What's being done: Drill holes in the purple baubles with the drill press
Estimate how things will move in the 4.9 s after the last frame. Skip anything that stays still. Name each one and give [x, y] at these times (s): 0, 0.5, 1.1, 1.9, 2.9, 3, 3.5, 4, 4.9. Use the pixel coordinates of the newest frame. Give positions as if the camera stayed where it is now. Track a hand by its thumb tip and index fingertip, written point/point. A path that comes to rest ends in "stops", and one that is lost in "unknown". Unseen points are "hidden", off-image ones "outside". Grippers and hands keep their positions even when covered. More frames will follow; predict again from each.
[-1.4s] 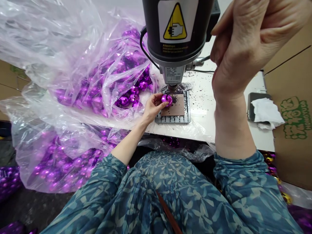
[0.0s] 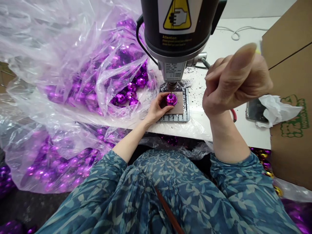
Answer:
drill press feed lever: [206, 64] [204, 69] [208, 56] [209, 52] [212, 54] [211, 55] [211, 58] [205, 65] hidden
purple bauble: [172, 99] [172, 99] [175, 144] hidden hidden hidden hidden hidden hidden
purple bauble: [131, 96] [131, 96] [131, 96] [130, 93] [166, 97] [168, 99] [172, 100] [171, 100] [173, 134]
left hand: [176, 107]/[170, 94] [176, 106]/[169, 94] [173, 150]/[175, 146] [134, 97]/[137, 91] [166, 96]/[162, 91] [169, 99]/[164, 92] [175, 106]/[169, 94] [175, 106]/[170, 94] [177, 138]/[176, 128]
right hand: [227, 63]/[199, 71] [209, 94]/[198, 96] unknown

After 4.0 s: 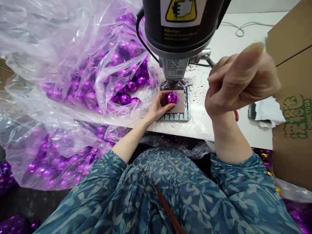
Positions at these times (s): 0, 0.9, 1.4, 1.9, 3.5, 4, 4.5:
drill press feed lever: [210, 62] hidden hidden [214, 48] [216, 48] [214, 51] [211, 58]
purple bauble: [173, 99] [174, 134] hidden hidden hidden hidden hidden
purple bauble: [135, 101] [135, 101] [135, 101] [136, 97] [172, 98] stops
left hand: [176, 105]/[170, 93] [178, 137]/[176, 127] [145, 106]/[152, 102] [142, 101]/[142, 94] [175, 105]/[171, 91] stops

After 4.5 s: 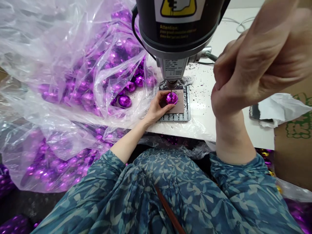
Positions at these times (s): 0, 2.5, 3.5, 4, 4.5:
purple bauble: [125, 101] [121, 97] [166, 96] [171, 99] [172, 99]
left hand: [174, 105]/[171, 92] [133, 99]/[131, 96] [170, 100]/[165, 88] [175, 105]/[170, 91] [176, 106]/[169, 92]

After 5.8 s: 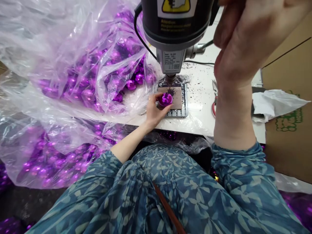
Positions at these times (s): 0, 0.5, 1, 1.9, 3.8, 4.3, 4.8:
drill press feed lever: [208, 44] [208, 41] [209, 37] [210, 37] hidden hidden [210, 40]
purple bauble: [167, 99] [172, 141] hidden hidden hidden hidden hidden
purple bauble: [139, 79] [139, 79] [139, 74] [164, 93] [172, 114] hidden hidden
left hand: [172, 108]/[164, 97] [171, 140]/[173, 137] [147, 77]/[142, 72] [167, 98]/[162, 87] [174, 121]/[172, 111] [154, 110]/[157, 106] [150, 89]/[143, 74]

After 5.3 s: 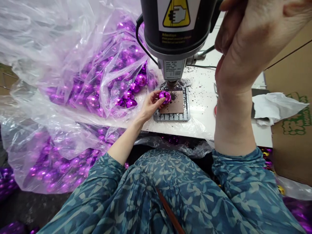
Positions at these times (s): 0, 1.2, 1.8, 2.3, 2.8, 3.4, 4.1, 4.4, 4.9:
drill press feed lever: [210, 49] [206, 59] [205, 65] [206, 63] [206, 52] [207, 50] [210, 53] stops
purple bauble: [165, 98] [172, 99] [172, 99] [172, 98] [182, 143] hidden hidden hidden hidden
purple bauble: [141, 80] [141, 80] [141, 80] [141, 80] [141, 80] [139, 77] [162, 95] [166, 96] [170, 97]
left hand: [165, 98]/[163, 92] [175, 106]/[169, 94] [175, 106]/[170, 94] [175, 105]/[169, 94] [178, 147]/[185, 148] [148, 75]/[144, 75] [158, 91]/[161, 87] [167, 96]/[164, 87] [172, 101]/[168, 91]

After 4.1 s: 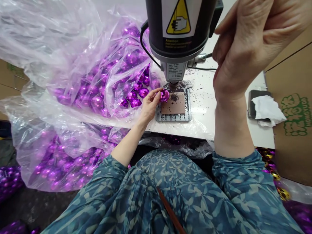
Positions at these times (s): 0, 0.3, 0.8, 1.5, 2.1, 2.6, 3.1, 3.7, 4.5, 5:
drill press feed lever: [208, 56] [209, 56] [209, 56] [206, 62] [204, 67] [208, 59] [206, 55] [208, 53] [210, 54] [209, 55]
purple bauble: [164, 96] [167, 97] [172, 98] [174, 100] [173, 99] [172, 103] hidden hidden hidden hidden
purple bauble: [145, 81] [145, 81] [145, 81] [145, 81] [145, 81] [145, 81] [145, 81] [146, 81] [169, 99] [173, 100]
left hand: [160, 92]/[162, 89] [168, 97]/[165, 89] [173, 102]/[169, 92] [176, 107]/[170, 95] [176, 107]/[171, 95] [175, 108]/[168, 99] [177, 148]/[184, 147] [154, 86]/[147, 77] [171, 105]/[166, 95] [176, 107]/[171, 95]

